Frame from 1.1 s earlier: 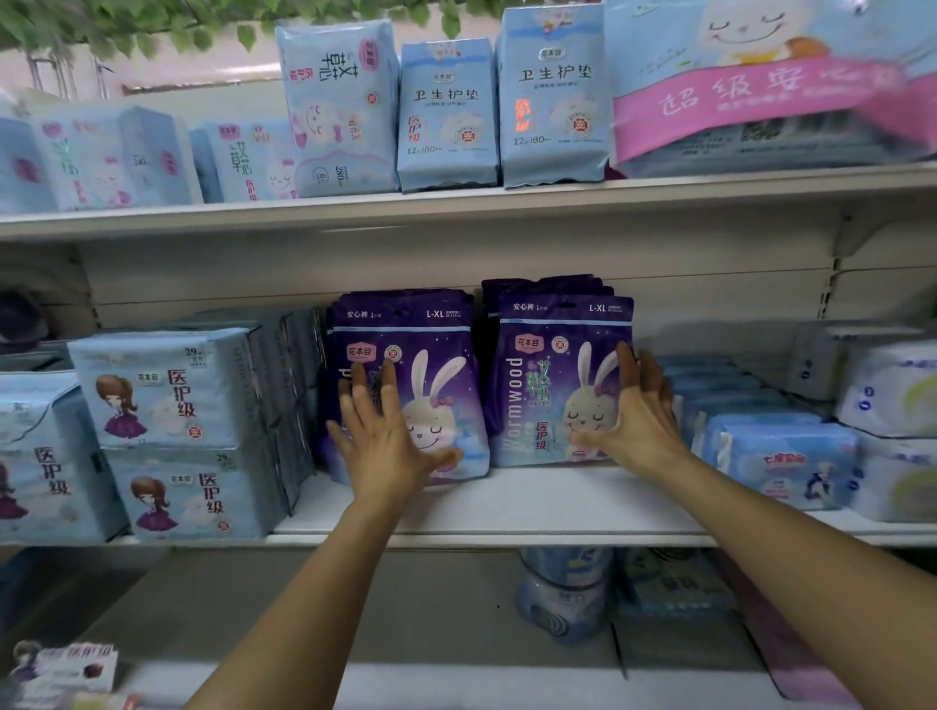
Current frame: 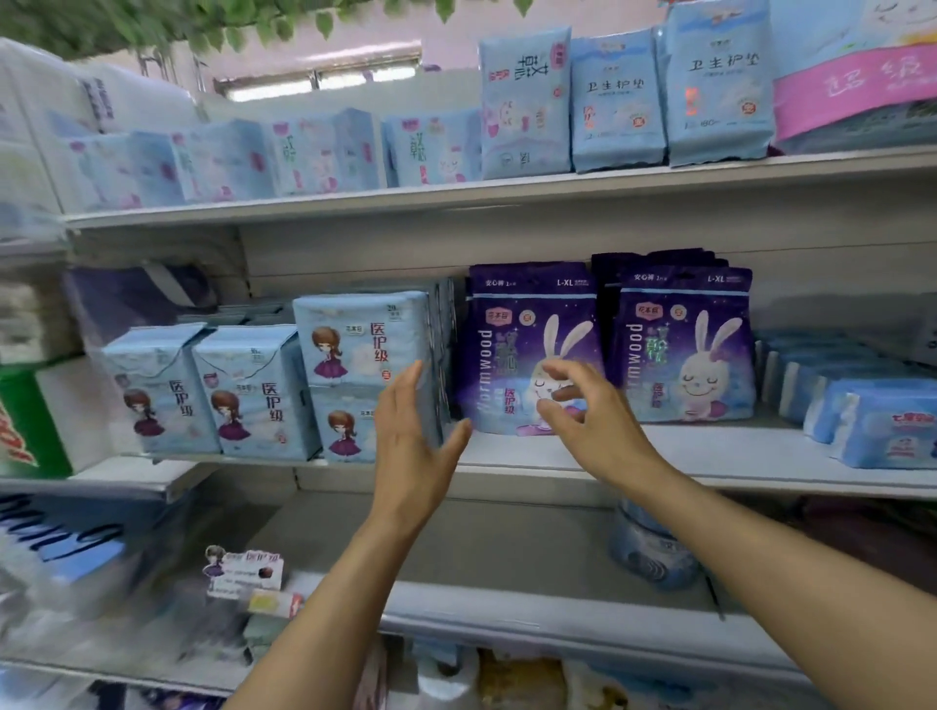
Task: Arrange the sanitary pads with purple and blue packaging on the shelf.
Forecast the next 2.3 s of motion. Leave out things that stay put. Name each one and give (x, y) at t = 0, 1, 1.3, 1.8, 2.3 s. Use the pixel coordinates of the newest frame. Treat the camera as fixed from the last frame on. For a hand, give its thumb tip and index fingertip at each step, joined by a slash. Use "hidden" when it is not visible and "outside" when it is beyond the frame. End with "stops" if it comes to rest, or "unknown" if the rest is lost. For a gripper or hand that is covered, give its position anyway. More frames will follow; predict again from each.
light blue flap-top sanitary pad pack with cartoon girl: (158, 392) (158, 392) (158, 392) (167, 390) (187, 388)
wide light blue sanitary pad pack with cartoon girl: (362, 340) (350, 337) (348, 337) (337, 337) (338, 338)
left hand: (467, 420)/(418, 357) (285, 435)/(255, 371) (287, 431)/(258, 370) (100, 345)/(93, 358) (163, 364)/(165, 350)
right hand: (540, 399)/(538, 367) (413, 349)/(421, 327) (403, 354)/(418, 335) (395, 332)/(420, 335) (394, 329)/(409, 335)

